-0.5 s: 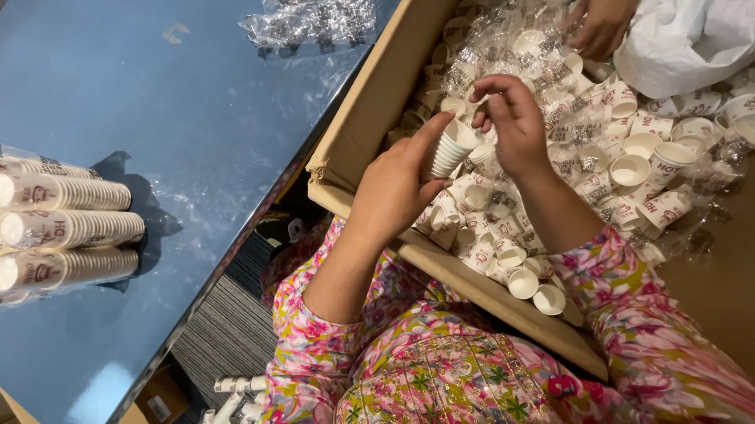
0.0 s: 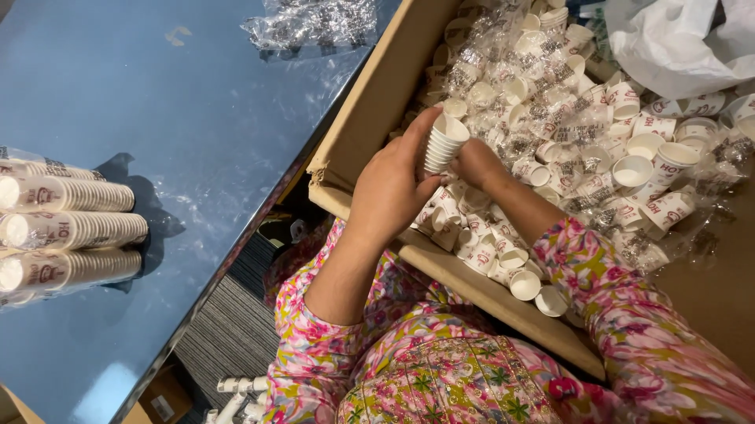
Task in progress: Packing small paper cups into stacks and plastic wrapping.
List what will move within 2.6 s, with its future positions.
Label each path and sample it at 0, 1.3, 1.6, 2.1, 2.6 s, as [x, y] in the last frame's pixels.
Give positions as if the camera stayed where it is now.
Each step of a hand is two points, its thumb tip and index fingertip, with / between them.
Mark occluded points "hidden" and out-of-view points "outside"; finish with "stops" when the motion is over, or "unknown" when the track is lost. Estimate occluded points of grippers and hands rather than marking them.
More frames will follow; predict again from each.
small white paper cup with red print: hidden hidden [451, 163] [461, 113] hidden
left hand: [442, 184]/[437, 106] [434, 177]/[421, 97] [435, 178]/[423, 101] [435, 184]/[424, 107] [438, 188]/[431, 110]
right hand: [452, 165]/[450, 158] [430, 194]/[427, 182] [443, 172]/[450, 162] [480, 120]/[479, 115] [450, 170]/[450, 161]

